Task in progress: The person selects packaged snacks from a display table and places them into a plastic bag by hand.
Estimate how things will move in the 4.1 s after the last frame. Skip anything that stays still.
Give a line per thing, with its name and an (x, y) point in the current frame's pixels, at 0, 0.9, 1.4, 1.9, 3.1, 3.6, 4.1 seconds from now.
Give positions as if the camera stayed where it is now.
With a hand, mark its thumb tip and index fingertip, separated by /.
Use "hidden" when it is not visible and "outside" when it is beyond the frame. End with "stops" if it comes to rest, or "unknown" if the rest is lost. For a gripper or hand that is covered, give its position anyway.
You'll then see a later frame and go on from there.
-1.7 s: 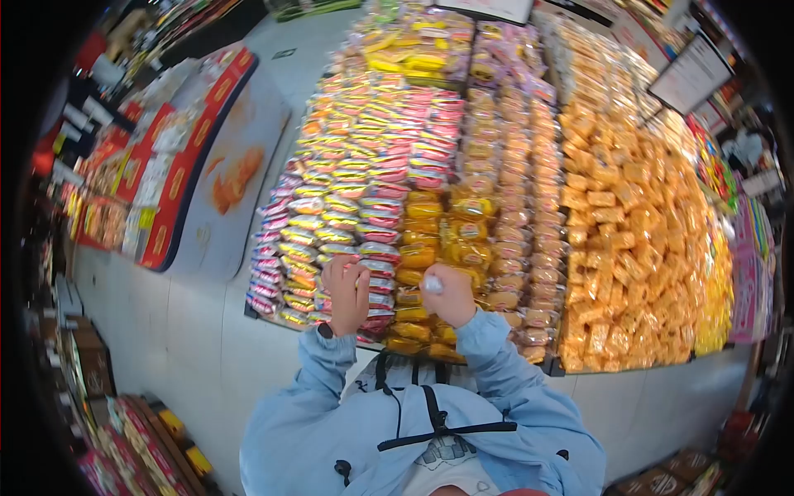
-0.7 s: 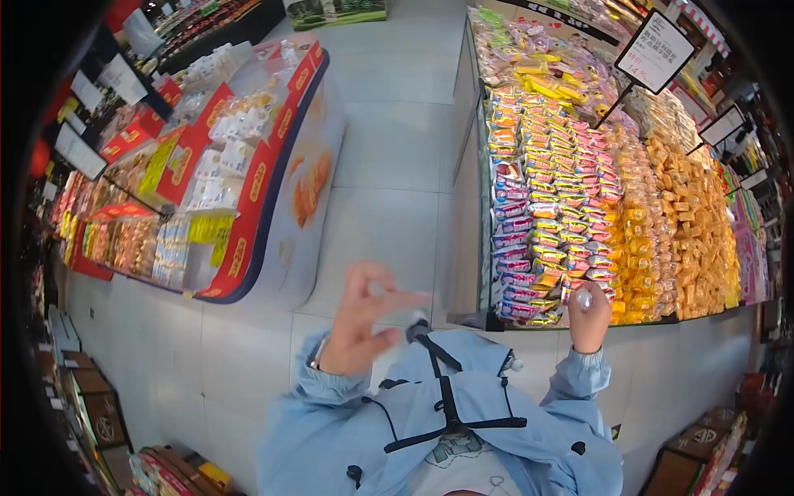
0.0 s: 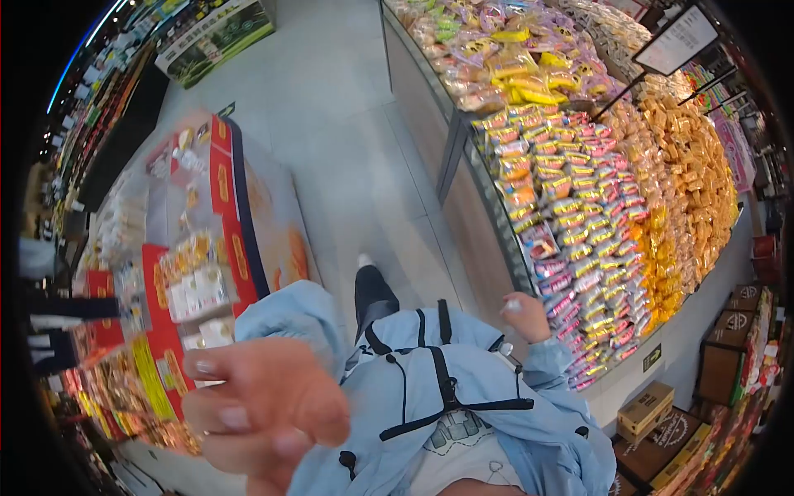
pink and white 3+2 cake packet: hidden hidden outside outside outside outside (521, 3)
crumpled white plastic bag: (512, 306) (392, 39) (422, 25) (406, 22) outside outside (467, 9)
left hand: (307, 403)/outside outside outside outside outside outside outside
right hand: (503, 309)/(507, 296) (384, 41)/(394, 37) (412, 26)/(429, 23) (403, 23)/(418, 19) outside outside (475, 6)/(467, 16)

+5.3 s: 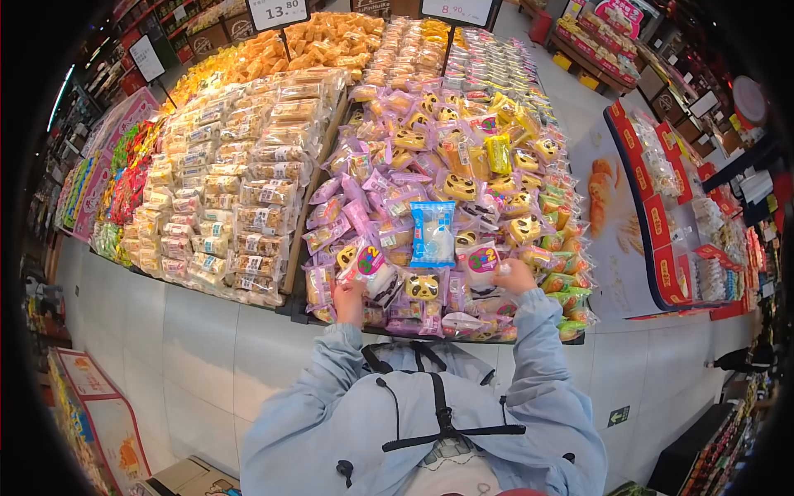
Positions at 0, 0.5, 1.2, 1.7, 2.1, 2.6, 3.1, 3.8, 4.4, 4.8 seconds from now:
pink and white 3+2 cake packet: (372, 270) (417, 274) (350, 251) (334, 246) (326, 260) (293, 266) (324, 271) (349, 274) (353, 246) (372, 250)
pink and white 3+2 cake packet: (481, 265) (470, 267) hidden hidden (347, 255) (316, 260) (341, 260) (368, 263) (336, 232) (338, 237)
pink and white 3+2 cake packet: (480, 213) (480, 213) (481, 214) (507, 198) (368, 244) (335, 248) (354, 253) (379, 256) (322, 229) (321, 230)
pink and white 3+2 cake packet: (484, 124) (484, 124) (484, 124) (484, 124) (484, 124) (484, 124) (480, 121) (487, 96) (371, 210) (371, 210)
clear-wrapped brown nut pastry bar: hidden hidden hidden hidden hidden hidden hidden hidden (366, 142) (351, 127)
crumpled white plastic bag: (504, 269) (492, 284) hidden hidden hidden hidden hidden hidden (394, 186) (364, 124)
left hand: (362, 277)/(358, 282) (395, 271)/(398, 274) (348, 243)/(340, 237) (333, 236)/(332, 234) (316, 249)/(327, 241) (283, 258)/(292, 250) (313, 253)/(325, 252) (339, 250)/(349, 252) (346, 233)/(327, 231) (372, 249)/(311, 241)
right hand: (491, 282)/(498, 274) (474, 288)/(477, 283) (486, 207)/(488, 214) (495, 214)/(512, 211) (370, 270)/(378, 244) (404, 236)/(405, 209) (491, 119)/(490, 105) (492, 95)/(504, 94) (387, 190)/(401, 184) (358, 134)/(370, 122)

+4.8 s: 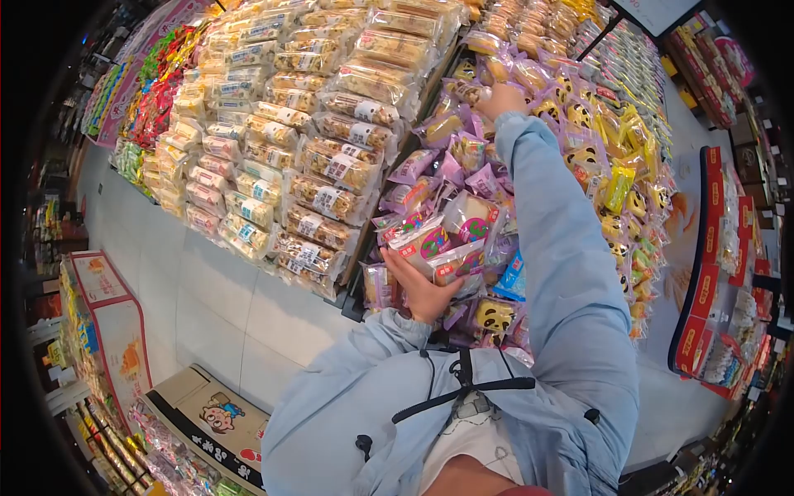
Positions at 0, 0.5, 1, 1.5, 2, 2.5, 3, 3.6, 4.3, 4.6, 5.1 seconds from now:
pink and white 3+2 cake packet: (457, 264) (444, 259) (444, 259) (444, 259) (444, 259) (444, 259) (444, 259) (458, 267) (456, 268) (441, 267) (424, 264)
pink and white 3+2 cake packet: (423, 244) (413, 245) (413, 245) (413, 245) (413, 245) (413, 245) (413, 245) (413, 245) (420, 253) (410, 249) (408, 238)
clear-wrapped brown nut pastry bar: (466, 92) (478, 158) (438, 332) (377, 317) (357, 130) (350, 135) stops
crumpled white plastic bag: (485, 94) (569, 144) (538, 324) (456, 345) (406, 129) (392, 134) (496, 235) (488, 281) (479, 280) (473, 279) (449, 280)
left hand: (463, 278)/(390, 250) (449, 315)/(389, 273) (448, 374)/(454, 332) (384, 337)/(371, 300) (229, 237)/(222, 208) (207, 216)/(210, 199) (205, 225)/(212, 209) (370, 297)/(370, 279) (426, 274)/(422, 255) (411, 273)/(412, 245) (401, 257)/(398, 238)
right hand: (476, 107)/(493, 93) (553, 167)/(539, 134) (504, 345)/(507, 281) (424, 355)/(432, 326) (383, 136)/(392, 124) (367, 143)/(381, 132) (471, 232)/(488, 213) (465, 285)/(498, 259) (458, 292)/(479, 267) (453, 289)/(467, 268) (428, 284)/(451, 266)

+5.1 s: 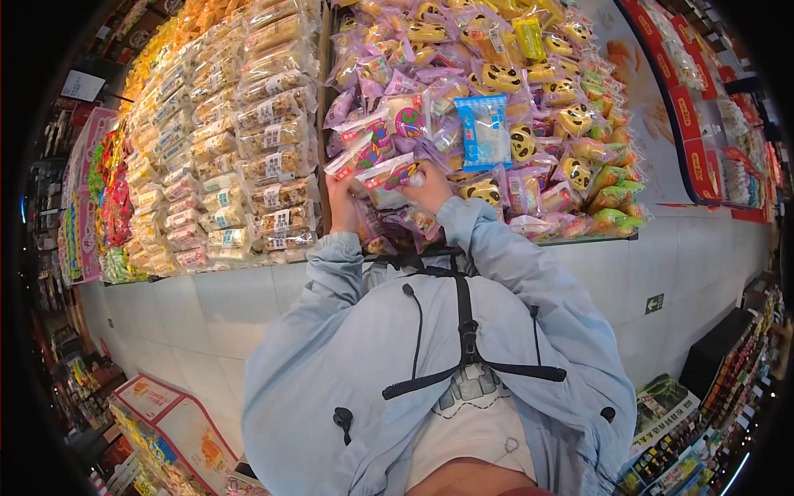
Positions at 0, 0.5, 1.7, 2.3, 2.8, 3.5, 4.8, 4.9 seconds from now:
pink and white 3+2 cake packet: (390, 181) (386, 189) (366, 177) (398, 194) (438, 177) (411, 201) (365, 218) (362, 217)
pink and white 3+2 cake packet: (356, 159) (370, 160) (349, 150) (379, 157) (422, 144) (390, 163) (346, 186) (344, 186)
pink and white 3+2 cake packet: (363, 129) (364, 132) (331, 130) (369, 129) (409, 107) (383, 136) (331, 161) (333, 160)
purple panda cake packet: hidden hidden (425, 174) (425, 174) (440, 161) (462, 143) (443, 145) (443, 145)
purple cake packet with barcode: (524, 192) (524, 192) (524, 192) (524, 192) (524, 192) (524, 192) (427, 179) (431, 183)
pink and white 3+2 cake packet: hidden hidden (527, 227) (507, 231) stops
crumpled white plastic bag: (416, 180) (424, 176) (559, 230) (525, 226) (537, 225) hidden (447, 170) (458, 176)
left hand: (356, 175)/(347, 163) (390, 189)/(359, 162) (365, 167)/(344, 148) (389, 178)/(384, 162) (439, 164)/(426, 145) (401, 193)/(392, 171) (348, 215)/(341, 194) (346, 215)/(339, 193)
right hand: (397, 191)/(412, 168) (411, 190)/(412, 170) (548, 237)/(567, 208) (521, 231)/(532, 216) (532, 237)/(536, 211) (488, 132)/(488, 132) (433, 182)/(437, 168) (446, 188)/(450, 171)

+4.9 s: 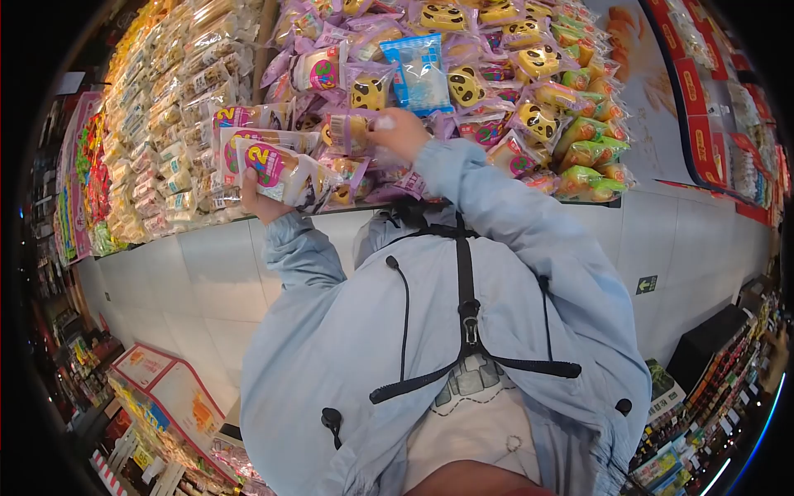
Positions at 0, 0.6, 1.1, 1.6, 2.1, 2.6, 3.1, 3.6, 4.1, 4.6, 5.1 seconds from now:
pink and white 3+2 cake packet: (283, 172) (306, 162) (336, 178) (494, 197) (492, 194) (487, 175) (495, 182) stops
pink and white 3+2 cake packet: (252, 143) (275, 121) (299, 138) (497, 147) (429, 144) (358, 147) (371, 146) (477, 162) (541, 134) (544, 134) (548, 138)
pink and white 3+2 cake packet: (246, 119) (271, 97) (302, 105) (505, 114) (530, 144) (386, 123) (399, 122) (474, 130) hidden hidden hidden
purple cake packet with barcode: (346, 131) (368, 128) stops
pink and white 3+2 cake packet: (511, 156) (500, 160) (483, 157) (489, 156) (496, 155) (504, 154) stops
crumpled white plastic bag: (383, 123) (518, 157) (494, 157) (552, 169) (534, 168) (514, 179) (510, 184) (517, 177) (548, 189) stops
left hand: (247, 171)/(248, 151) (269, 156)/(270, 134) (301, 170)/(304, 141) (493, 169)/(497, 147) (505, 192)/(497, 170) (344, 148)/(344, 135) (353, 145)/(354, 131) (476, 167)/(467, 141) (468, 204)/(481, 179) (439, 202)/(441, 190) (428, 191)/(440, 174)
right hand: (369, 137)/(376, 119) (512, 169)/(526, 150) (490, 163)/(498, 136) (534, 171)/(535, 144) (514, 175)/(520, 150) (516, 185)/(514, 168) (510, 187)/(507, 173) (501, 192)/(502, 139) (547, 152)/(540, 135) (547, 152)/(543, 136) (550, 155)/(547, 139)

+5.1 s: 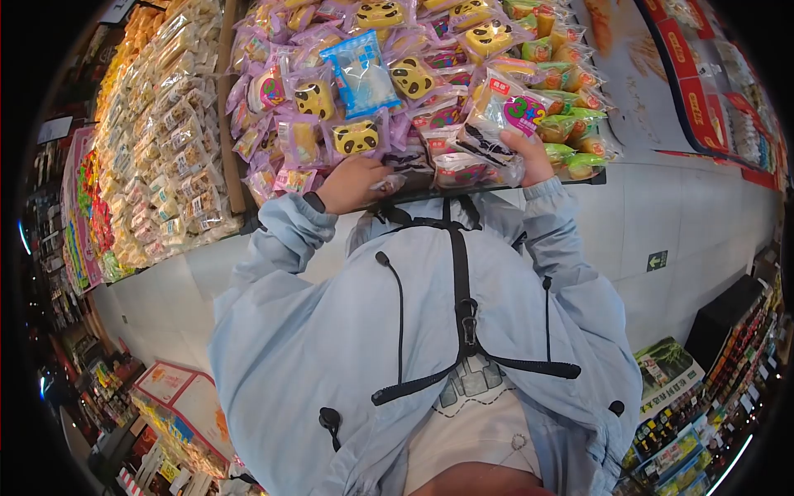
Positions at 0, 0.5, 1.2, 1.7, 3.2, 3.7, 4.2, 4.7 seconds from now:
pink and white 3+2 cake packet: (502, 118) (503, 122) (503, 124) (507, 128) (490, 120) (481, 111) (439, 93) (477, 94)
purple panda cake packet: (356, 138) (356, 138) (356, 135) (328, 151) hidden (338, 160) hidden hidden
crumpled white plastic bag: (511, 174) (509, 176) (507, 180) (508, 181) (493, 179) (490, 168) hidden hidden
left hand: (382, 191)/(391, 172) (387, 177)/(390, 172) (401, 159)/(415, 145) (369, 170)/(383, 143) (394, 163)/(408, 129) (410, 190)/(420, 161) (382, 142)/(386, 135) (397, 143)/(404, 139)
right hand: (504, 136)/(503, 118) (502, 140)/(502, 122) (502, 143)/(503, 123) (506, 145)/(506, 125) (488, 141)/(496, 121) (479, 128)/(491, 107) (437, 110)/(451, 90) (474, 111)/(486, 94)

